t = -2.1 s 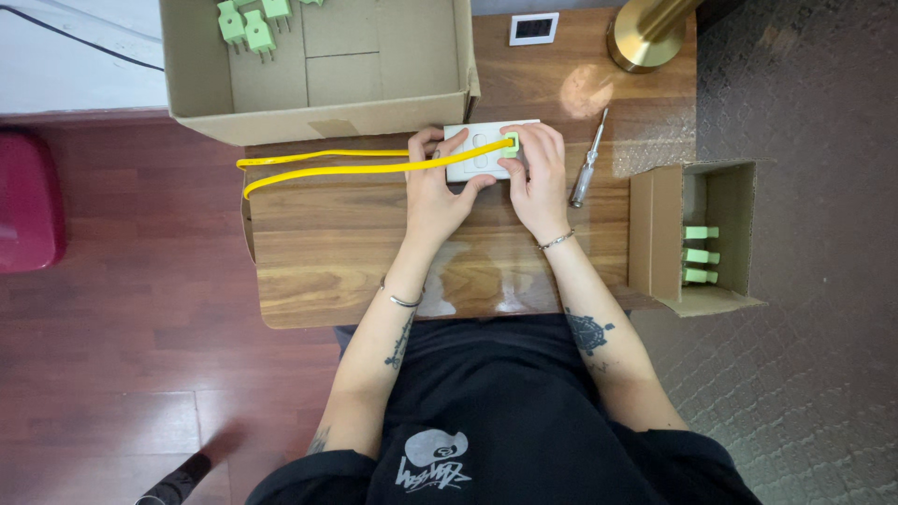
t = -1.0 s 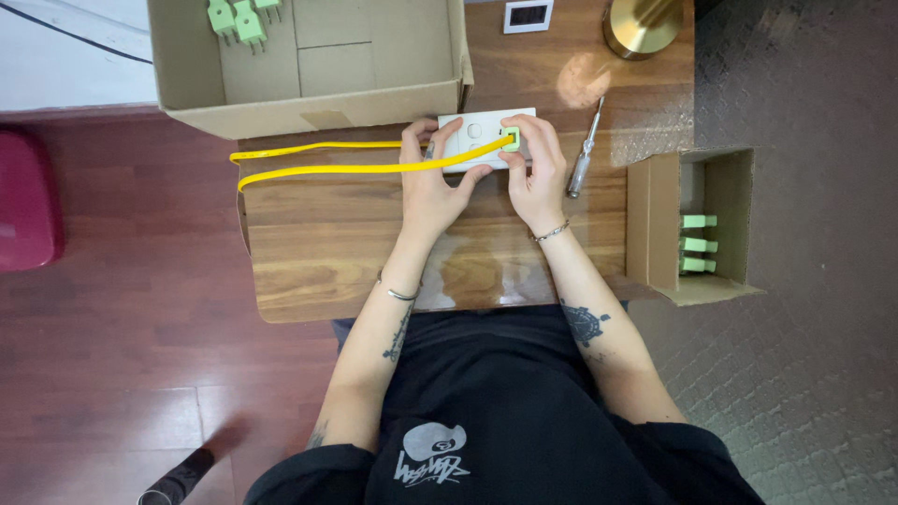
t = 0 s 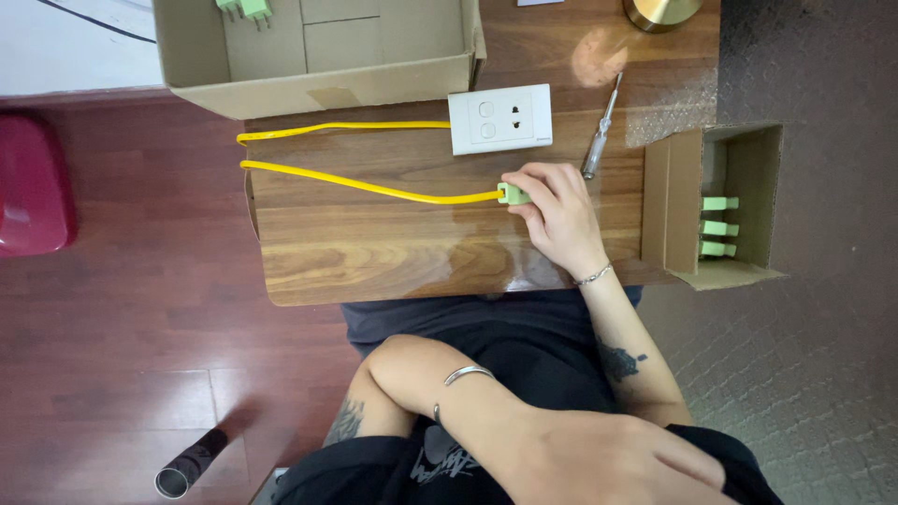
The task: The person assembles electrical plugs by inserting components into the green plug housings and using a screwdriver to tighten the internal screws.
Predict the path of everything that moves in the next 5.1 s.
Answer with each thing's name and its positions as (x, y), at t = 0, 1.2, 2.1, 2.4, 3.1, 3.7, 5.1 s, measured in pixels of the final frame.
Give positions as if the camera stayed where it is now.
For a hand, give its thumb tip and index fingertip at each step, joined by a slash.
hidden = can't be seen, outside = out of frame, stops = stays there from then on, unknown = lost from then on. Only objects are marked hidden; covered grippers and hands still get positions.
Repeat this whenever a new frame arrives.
clear-handled screwdriver: (602, 129) (602, 129) (600, 125) (600, 131) (558, 161) (539, 164) (527, 174)
left hand: outside (508, 202)/(510, 182) stops
right hand: (512, 200)/(506, 177) (514, 205)/(520, 170) (584, 146)/(604, 157) (595, 147)/(612, 154) (547, 161)/(567, 157) (518, 165)/(546, 158) (528, 177)/(507, 162)

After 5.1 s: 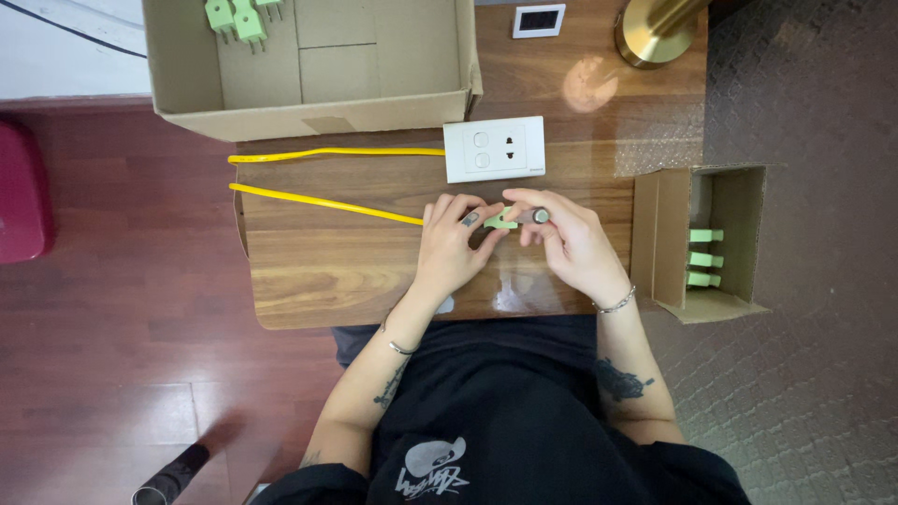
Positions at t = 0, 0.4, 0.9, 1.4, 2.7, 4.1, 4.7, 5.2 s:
right hand: (525, 214)/(506, 199) (511, 225)/(522, 209) (510, 231)/(509, 200) (526, 214)/(505, 207) (504, 230)/(508, 210) (501, 236)/(517, 202) (520, 215)/(501, 199) (513, 214)/(513, 193)

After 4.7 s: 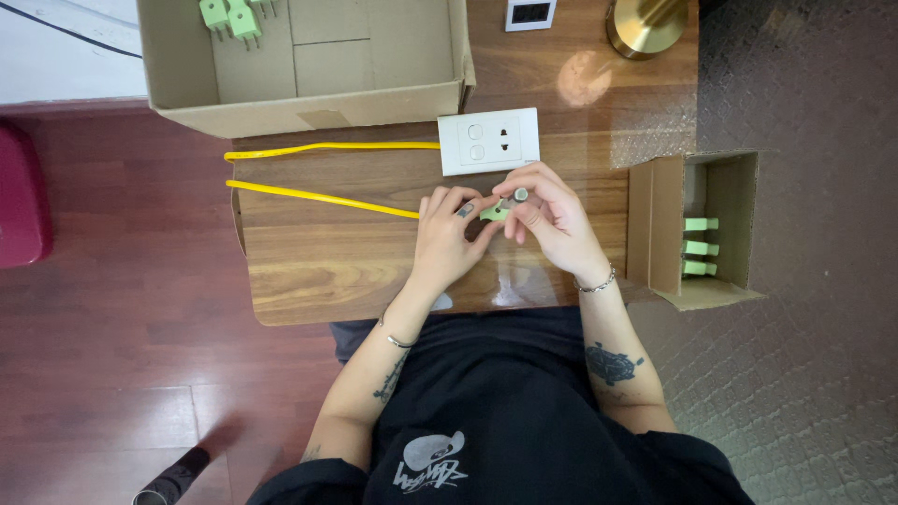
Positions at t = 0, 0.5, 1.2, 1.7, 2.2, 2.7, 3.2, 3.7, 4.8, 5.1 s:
green plug cover: (494, 212) (496, 212) (498, 209) (499, 209) (499, 210) (501, 217) (497, 222) (497, 221) (511, 192) (510, 195)
clear-handled screwdriver: (512, 199) (511, 200) (597, 156) (580, 150) stops
left hand: (498, 224)/(496, 202) (499, 224)/(497, 202) (500, 224)/(497, 202) (501, 225)/(497, 202) (497, 227)/(496, 203) (499, 232)/(498, 205) (495, 238)/(495, 213) (475, 232)/(476, 219) (472, 229)/(471, 227) (474, 228)/(472, 228)
right hand: (515, 203)/(497, 189) (508, 203)/(508, 182) (597, 174)/(611, 177) (581, 182)/(581, 175) (539, 194)/(530, 188) (535, 194)/(527, 191) (504, 225)/(506, 207) (498, 231)/(502, 211) (517, 203)/(521, 180) (522, 199)/(515, 185)

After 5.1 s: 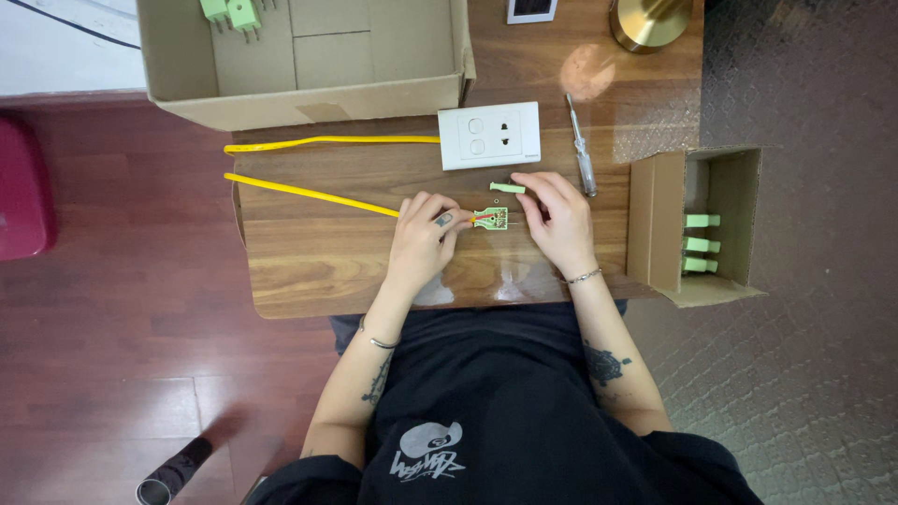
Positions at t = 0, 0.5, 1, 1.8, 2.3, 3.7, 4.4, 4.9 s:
right hand: (521, 193)/(514, 178) (518, 196)/(507, 191) (515, 195)/(510, 188) (521, 206)/(515, 205) (513, 211)/(513, 212) (524, 211)/(522, 209) (512, 223)/(512, 222) (525, 218)/(527, 215)

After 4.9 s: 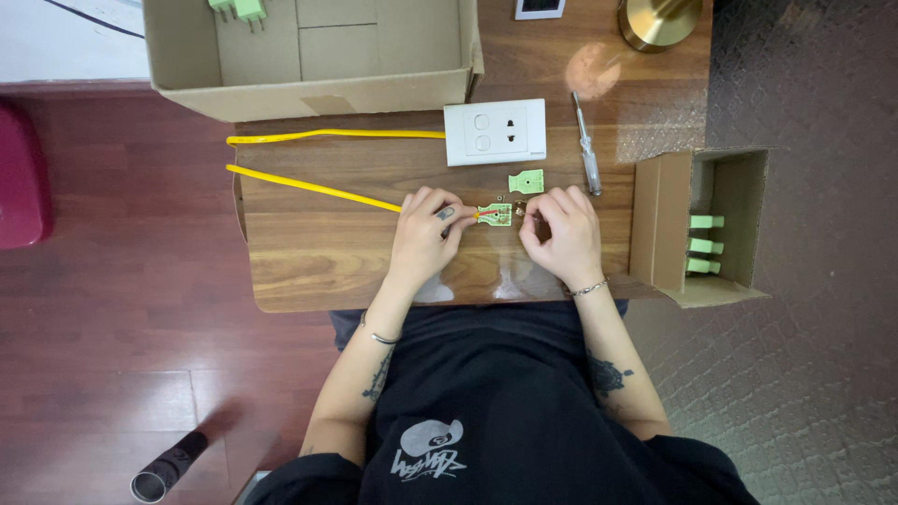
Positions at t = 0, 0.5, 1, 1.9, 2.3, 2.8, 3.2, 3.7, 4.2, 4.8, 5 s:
left hand: (473, 217)/(474, 216) (473, 217)/(473, 217) (466, 223)/(472, 220) (479, 190)/(491, 190) (475, 180)/(483, 180) (461, 183)/(469, 179) (491, 223)/(491, 203) stops
right hand: (529, 217)/(532, 214) (530, 209)/(531, 207) (507, 224)/(509, 205) (508, 224)/(510, 206) (507, 226)/(509, 206) (509, 225)/(509, 207) (507, 225)/(508, 206) (530, 211)/(533, 208) (530, 211)/(530, 209) (527, 213)/(527, 212) (520, 217)/(518, 215)

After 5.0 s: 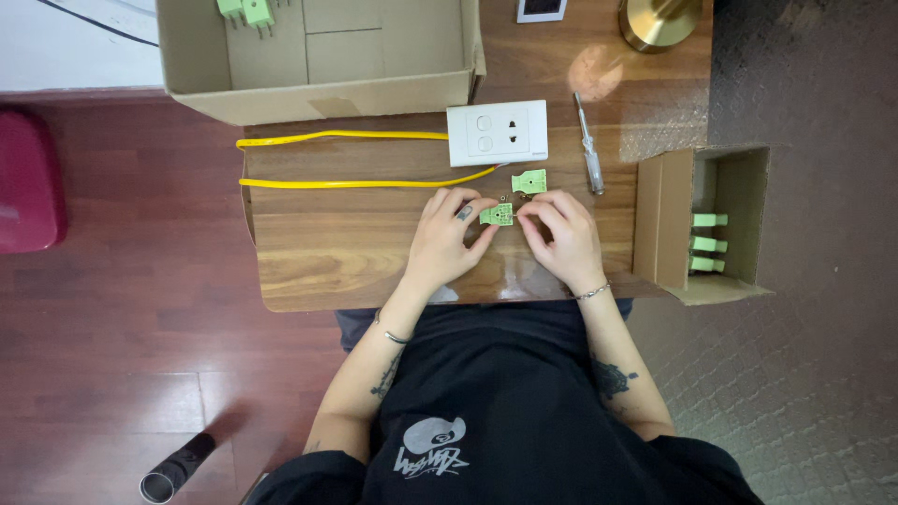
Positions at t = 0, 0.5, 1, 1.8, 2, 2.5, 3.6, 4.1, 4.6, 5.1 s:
metal plug prong: (525, 196) (525, 196) (525, 196) (525, 196) (527, 196) (524, 200) (512, 210) stops
right hand: (523, 216)/(521, 214) (519, 220)/(517, 217) (519, 221)/(518, 217) (543, 201)/(544, 199) (541, 200)/(542, 198) (538, 201)/(537, 202) (521, 208)/(523, 210) (510, 217)/(511, 209) (520, 211)/(517, 205) (536, 194)/(530, 181)

